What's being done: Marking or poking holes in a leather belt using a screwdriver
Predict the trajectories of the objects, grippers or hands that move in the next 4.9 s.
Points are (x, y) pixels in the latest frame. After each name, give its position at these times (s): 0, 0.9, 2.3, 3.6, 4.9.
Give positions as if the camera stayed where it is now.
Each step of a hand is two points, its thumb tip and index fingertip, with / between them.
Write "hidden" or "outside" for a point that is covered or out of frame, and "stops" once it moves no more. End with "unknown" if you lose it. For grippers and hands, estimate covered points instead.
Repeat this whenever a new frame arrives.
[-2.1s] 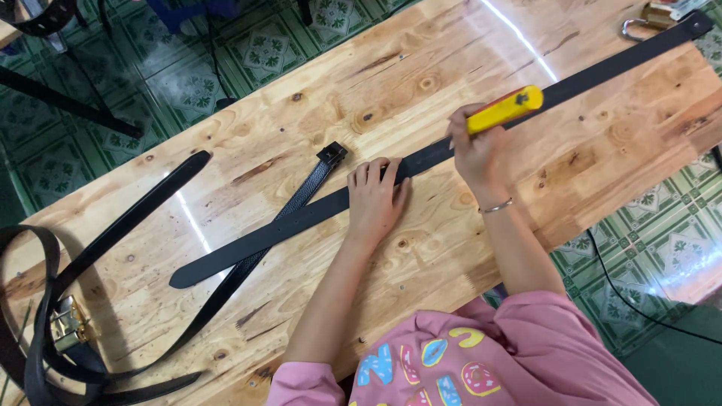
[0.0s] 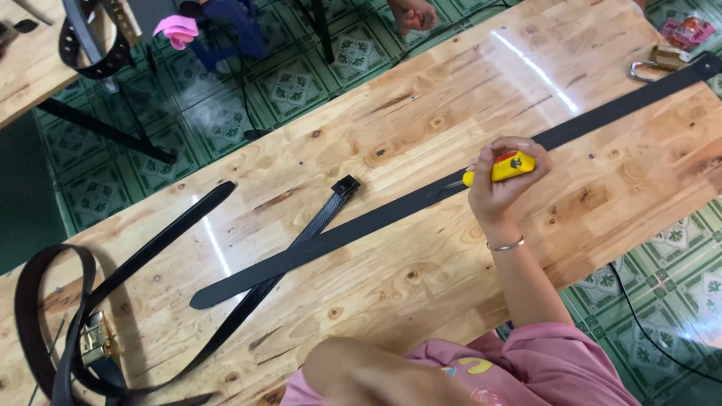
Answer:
yellow and red screwdriver: (474, 177) (465, 174) (470, 181) (463, 174) (447, 178)
right hand: (489, 149)/(523, 148) (486, 171)/(505, 148) (504, 172)/(504, 147) (493, 141)/(517, 150) (468, 175)/(464, 155)

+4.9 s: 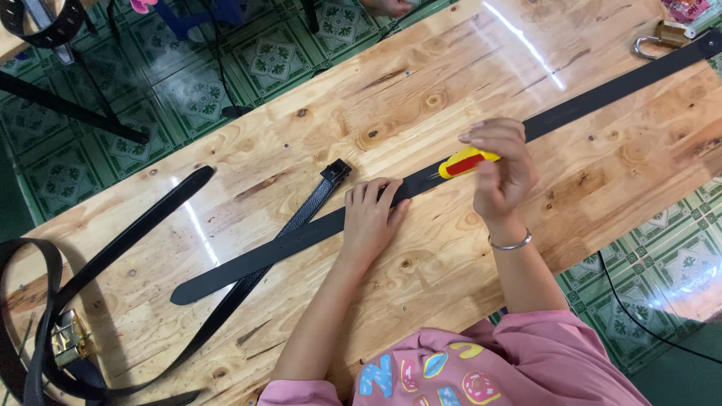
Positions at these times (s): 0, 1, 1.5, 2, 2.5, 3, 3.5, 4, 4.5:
yellow and red screwdriver: (452, 167) (459, 160) (490, 140) (478, 154) (467, 154) (506, 140) (510, 140) (502, 141) (385, 192)
black leather belt with silver pin buckle: (424, 179) (427, 179) (429, 178) (428, 179) (431, 178) (431, 176) (434, 175) (432, 176) (313, 165)
left hand: (408, 200)/(399, 182) (408, 200)/(400, 183) (408, 201)/(401, 183) (409, 201)/(400, 183) (410, 200)/(399, 182) (410, 200)/(399, 183) (402, 198)/(403, 184) (373, 192)/(378, 177) (248, 181)/(227, 143)
right hand: (476, 164)/(471, 140) (477, 144)/(524, 115) (511, 110)/(556, 85) (483, 131)/(543, 119) (462, 144)/(505, 116) (547, 116)/(583, 88) (509, 109)/(552, 94) (523, 107)/(523, 98) (385, 206)/(378, 191)

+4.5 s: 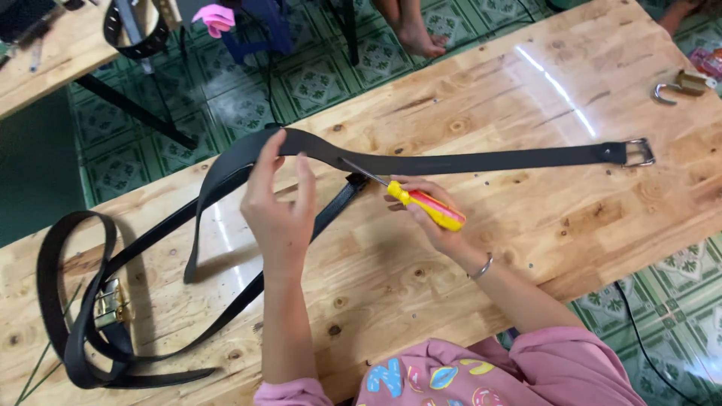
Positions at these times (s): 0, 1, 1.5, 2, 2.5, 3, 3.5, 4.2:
yellow and red screwdriver: (403, 194) (403, 255) (394, 281) (357, 213) (360, 207) (371, 215) (408, 204) (414, 219)
black leather belt with silver pin buckle: (344, 160) (273, 210) (263, 228) (238, 200) (248, 202) (242, 204) (264, 246) (307, 292)
left hand: (290, 167)/(279, 134) (246, 219)/(238, 206) (241, 239)/(243, 235) (214, 205)/(219, 194) (232, 204)/(247, 183) (229, 226)/(251, 209) (259, 269)/(234, 255) (308, 274)/(220, 189)
right hand: (402, 206)/(397, 193) (419, 291)/(396, 281) (405, 323)/(392, 291) (407, 248)/(445, 203) (391, 221)/(387, 193) (386, 258)/(391, 201) (423, 226)/(412, 180) (435, 231)/(414, 198)

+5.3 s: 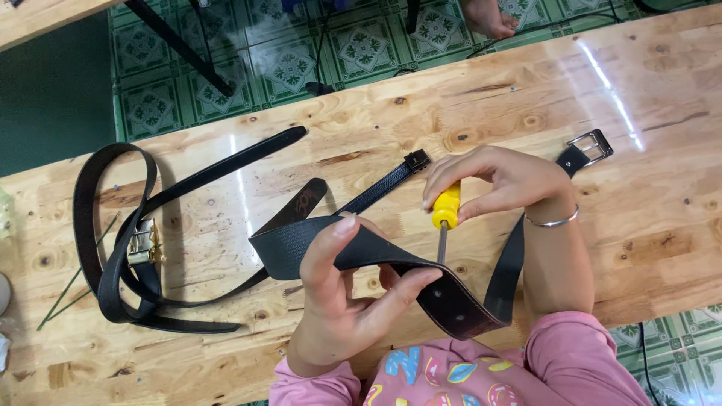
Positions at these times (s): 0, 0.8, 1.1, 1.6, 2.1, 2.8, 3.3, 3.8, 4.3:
yellow and red screwdriver: (446, 214) (525, 159) (505, 228) (529, 232) (539, 237) (514, 249) (517, 233) (521, 238) (516, 214)
black leather belt with silver pin buckle: (434, 284) (429, 281) (434, 271) (434, 254) (448, 268) (430, 270) (429, 270) (434, 265) (434, 260)
left hand: (429, 284)/(351, 230) (412, 268)/(330, 219) (418, 259)/(336, 208) (394, 279)/(373, 299) (422, 273)/(438, 265) (404, 272)/(413, 256) (402, 281)/(404, 264) (414, 260)/(418, 252) (400, 269)/(411, 250)
right hand: (460, 218)/(426, 209) (484, 223)/(471, 201) (450, 284)/(444, 261) (450, 262)/(449, 255) (458, 269)/(463, 264) (437, 271)/(444, 268) (445, 273)/(450, 268) (444, 267)/(453, 264) (457, 263)/(460, 255)

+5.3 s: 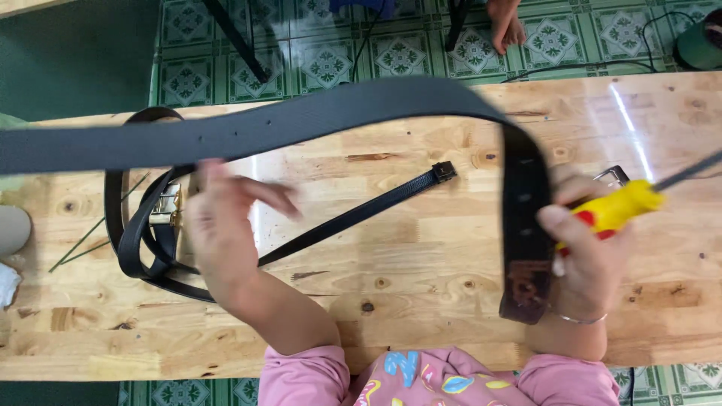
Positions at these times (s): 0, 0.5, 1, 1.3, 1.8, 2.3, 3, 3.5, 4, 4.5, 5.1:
yellow and red screwdriver: (632, 200) (516, 229) (524, 216) (519, 187) (498, 217) (501, 216) (492, 227) (479, 226) (503, 222) (494, 224) (505, 226)
black leather belt with silver pin buckle: (521, 158) (429, 239) (454, 263) (422, 255) (432, 256) (446, 274) (460, 288) (446, 277) (426, 252) (428, 253) (455, 236)
left hand: (215, 173)/(281, 203) (447, 295)/(438, 195) (455, 272)/(484, 240) (432, 271)/(441, 221) (440, 276)/(451, 215) (448, 295)/(476, 239) (475, 320)/(504, 252) (444, 295)/(471, 247) (398, 252)/(405, 187) (403, 246)/(409, 183) (443, 264)/(458, 255)
right hand: (544, 215)/(557, 208) (446, 241)/(454, 241) (499, 247)/(480, 232) (542, 162)/(512, 200) (516, 183)/(495, 210) (517, 182)/(495, 211) (506, 193)/(504, 220) (481, 204)/(501, 232) (519, 191)/(504, 214) (502, 192)/(493, 218) (522, 189)/(499, 217)

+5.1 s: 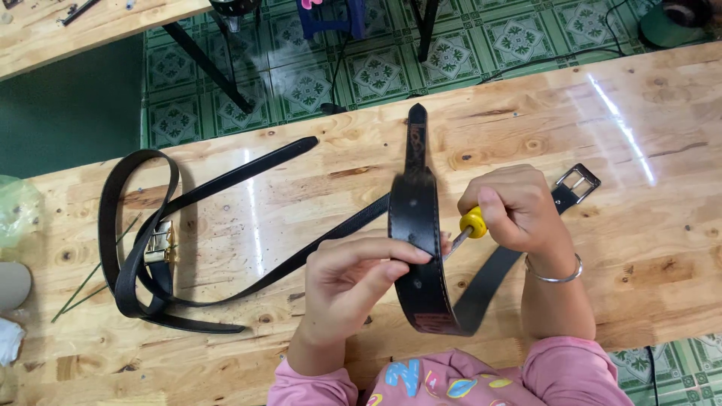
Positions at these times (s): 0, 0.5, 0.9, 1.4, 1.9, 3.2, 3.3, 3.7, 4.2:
yellow and red screwdriver: (474, 223) (459, 234) (453, 236) (459, 226) (464, 228) (477, 243) stops
black leather belt with silver pin buckle: (415, 239) (414, 243) (402, 250) (391, 230) (387, 234) (396, 248) stops
left hand: (406, 267)/(421, 256) (413, 301)/(425, 255) (398, 286)/(410, 244) (375, 252)/(373, 237) (373, 258)/(372, 252) (407, 283)/(386, 266) (407, 282)/(388, 266) (406, 281)/(383, 268) (410, 286)/(380, 269)
right hand: (482, 186)/(469, 215) (454, 197)/(452, 237) (443, 202)/(463, 238) (457, 191)/(464, 233) (465, 197)/(466, 235) (473, 217)/(489, 253) (473, 218)/(490, 252) stops

